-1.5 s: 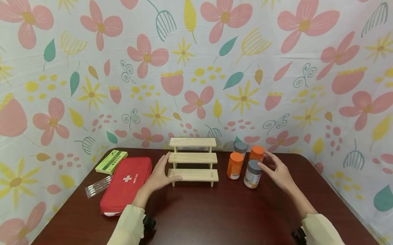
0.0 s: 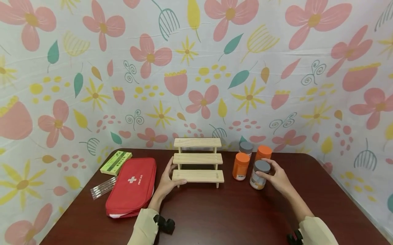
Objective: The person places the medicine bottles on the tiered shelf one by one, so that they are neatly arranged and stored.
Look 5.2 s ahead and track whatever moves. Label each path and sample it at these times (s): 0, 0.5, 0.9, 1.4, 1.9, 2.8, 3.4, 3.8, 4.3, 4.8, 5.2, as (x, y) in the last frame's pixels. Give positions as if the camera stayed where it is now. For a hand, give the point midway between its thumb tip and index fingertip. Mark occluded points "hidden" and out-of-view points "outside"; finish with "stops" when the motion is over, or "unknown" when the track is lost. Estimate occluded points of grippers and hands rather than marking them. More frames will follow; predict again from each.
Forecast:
white medicine bottle with gray cap: (259, 175) (259, 175) (261, 174) (264, 171) (265, 165) (262, 153) (255, 141) (246, 136) (237, 132) (222, 126) (213, 125)
right hand: (266, 164) (265, 164) (266, 163) (270, 160) (272, 155) (269, 142) (261, 130) (251, 126) (241, 121) (226, 116) (215, 116)

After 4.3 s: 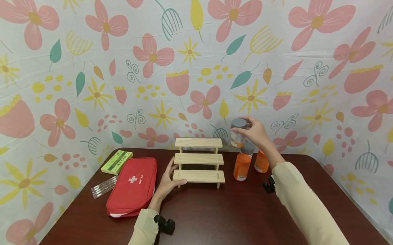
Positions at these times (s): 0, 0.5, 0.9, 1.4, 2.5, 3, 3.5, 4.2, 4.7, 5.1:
white medicine bottle with gray cap: (238, 133) (224, 126) (214, 126) (198, 126) (189, 132) stops
right hand: (242, 122) (228, 116) (216, 116) (203, 116) (194, 122) (195, 123) (202, 128) (221, 133) (234, 137) (247, 142)

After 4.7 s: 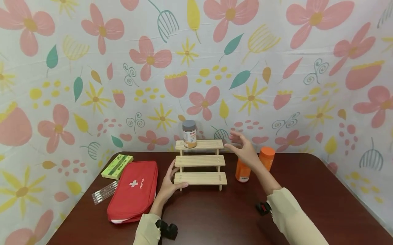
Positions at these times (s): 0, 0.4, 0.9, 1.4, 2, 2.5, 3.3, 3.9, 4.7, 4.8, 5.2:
orange medicine bottle: (243, 171) (243, 171) (243, 171) (242, 167) (242, 167) (242, 165) (244, 147) (227, 133) (214, 131) stops
right hand: (235, 138) (247, 143) (250, 150) (250, 156) (249, 157) (250, 154) (253, 136) (234, 122) (221, 120) (220, 121) (217, 122)

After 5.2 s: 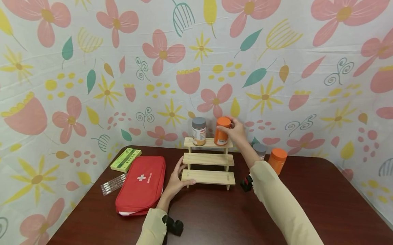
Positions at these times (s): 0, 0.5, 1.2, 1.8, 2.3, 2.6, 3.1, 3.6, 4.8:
right hand: (228, 120) (225, 121) (226, 126) (232, 134) (242, 138) (253, 139) (268, 141) (286, 143) (287, 153)

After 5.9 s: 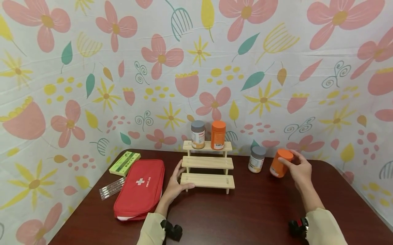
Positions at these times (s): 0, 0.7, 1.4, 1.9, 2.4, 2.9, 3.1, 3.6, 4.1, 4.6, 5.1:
orange medicine bottle: (281, 163) (282, 156) (262, 149) (239, 149) (222, 149) (208, 150) (204, 150) (198, 152) stops
right hand: (292, 153) (293, 146) (271, 138) (249, 138) (231, 139) (216, 140) (211, 142) (204, 143) (204, 143) (204, 143) (210, 147)

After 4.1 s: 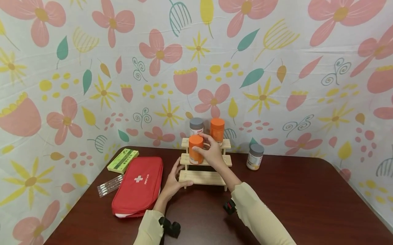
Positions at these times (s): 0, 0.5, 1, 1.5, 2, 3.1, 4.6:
right hand: (202, 140) (202, 141) (208, 144) (222, 149) (240, 150) (267, 147) (268, 148)

